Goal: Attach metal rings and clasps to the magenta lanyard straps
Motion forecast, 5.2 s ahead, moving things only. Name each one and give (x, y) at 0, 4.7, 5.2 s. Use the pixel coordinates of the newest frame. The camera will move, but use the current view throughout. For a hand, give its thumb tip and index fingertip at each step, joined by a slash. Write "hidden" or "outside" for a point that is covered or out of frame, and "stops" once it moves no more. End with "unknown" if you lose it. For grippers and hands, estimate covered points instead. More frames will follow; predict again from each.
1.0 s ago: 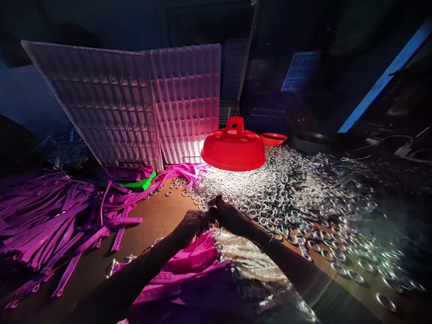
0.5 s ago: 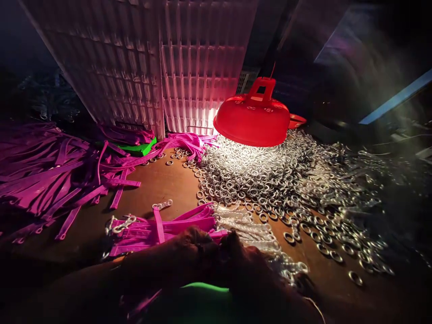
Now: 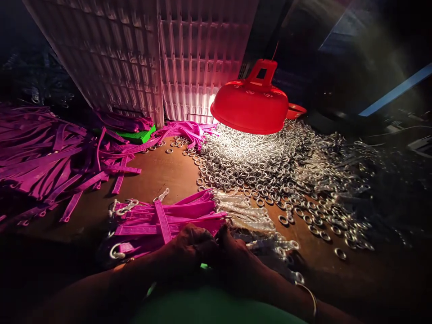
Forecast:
bundle of magenta lanyards with metal clasps: (192, 220) hidden outside

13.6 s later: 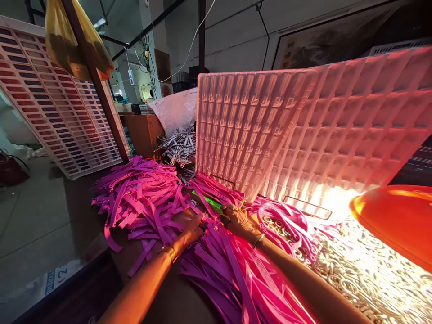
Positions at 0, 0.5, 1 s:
bunch of loose magenta straps: (236, 270) (268, 309) (259, 311)
right hand: (223, 217)/(222, 214) (232, 253)/(238, 259) (216, 253)/(215, 247)

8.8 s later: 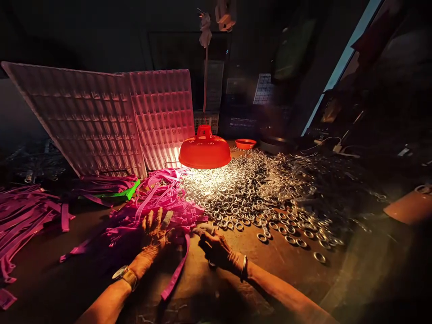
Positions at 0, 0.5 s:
left hand: (174, 229)/(171, 213) (162, 217)/(164, 205)
right hand: (204, 243)/(193, 233) (212, 195)/(208, 193)

